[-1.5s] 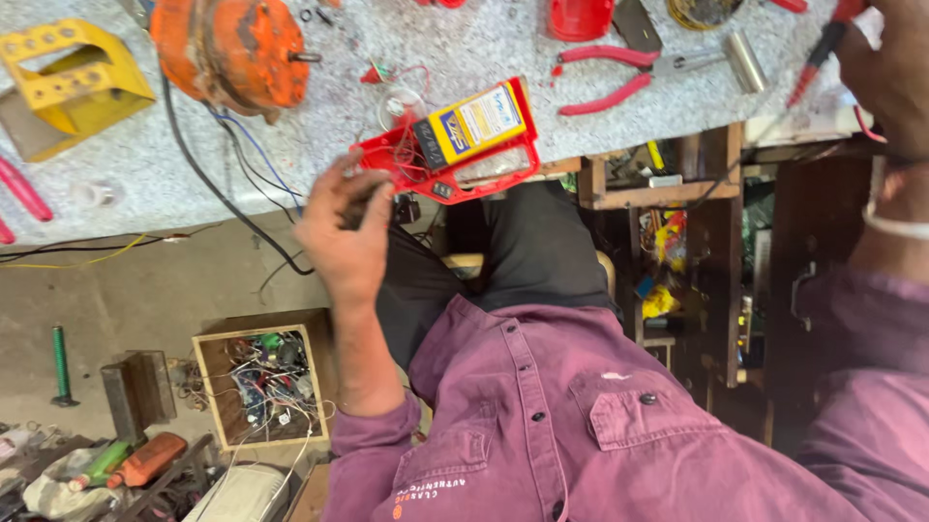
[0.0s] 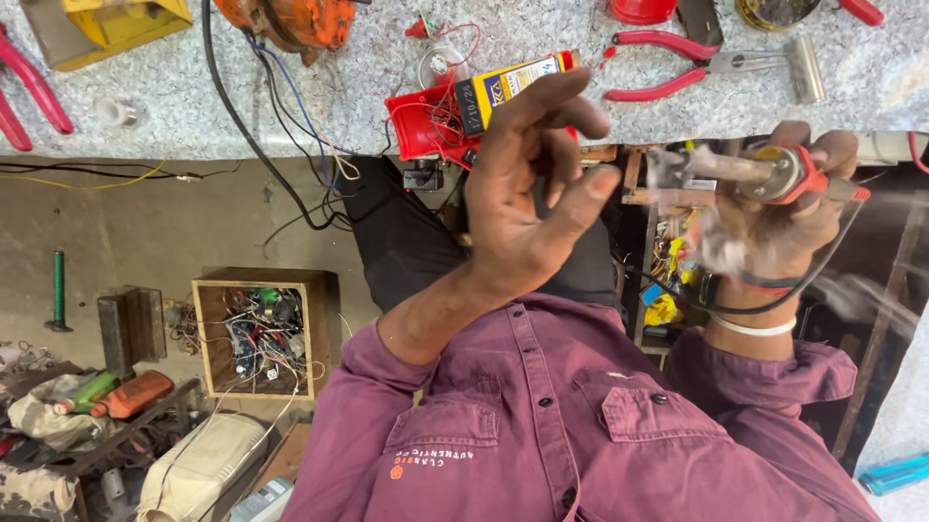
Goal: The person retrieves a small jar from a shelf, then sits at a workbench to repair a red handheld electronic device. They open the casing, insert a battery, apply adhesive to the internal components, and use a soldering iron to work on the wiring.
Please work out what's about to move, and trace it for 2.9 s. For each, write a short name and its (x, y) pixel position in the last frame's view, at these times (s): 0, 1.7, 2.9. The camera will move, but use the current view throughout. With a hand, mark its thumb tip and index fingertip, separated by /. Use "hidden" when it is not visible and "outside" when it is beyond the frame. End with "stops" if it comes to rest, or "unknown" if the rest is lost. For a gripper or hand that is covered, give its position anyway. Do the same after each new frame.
red-handled soldering iron: (772, 174) (802, 125) (700, 167)
left hand: (605, 181)/(564, 93) (123, 172)/(114, 152) (497, 190)/(471, 194)
right hand: (821, 194)/(809, 171) (867, 139)/(824, 121) (751, 189)/(748, 161)

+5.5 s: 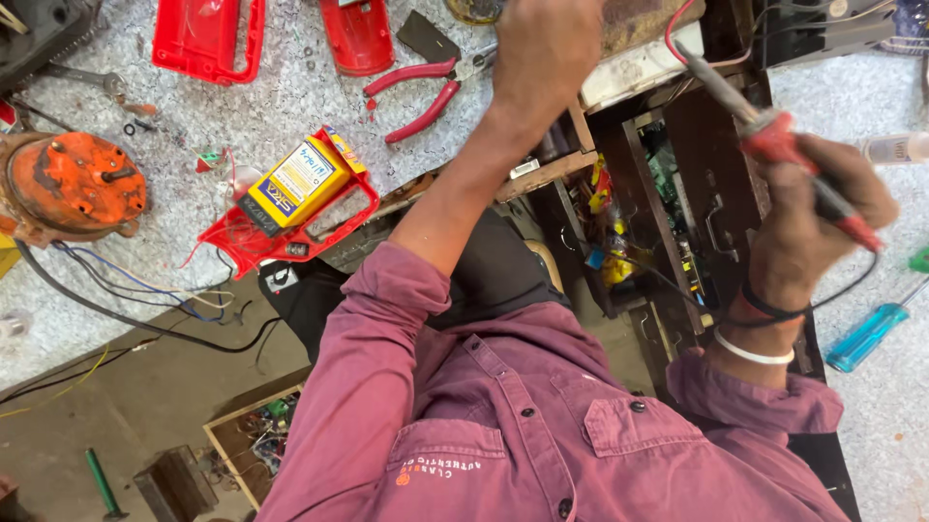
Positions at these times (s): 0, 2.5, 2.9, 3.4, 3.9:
red-handled soldering iron: (769, 138) (499, 71) (487, 85) (476, 112) (471, 113)
small white solder wire spool: (13, 328) outside (157, 313) (200, 283) (212, 275)
right hand: (777, 159)/(821, 136) (552, 51)/(526, 71) (537, 71)/(526, 84) (522, 97)/(515, 108) (516, 100)/(509, 108)

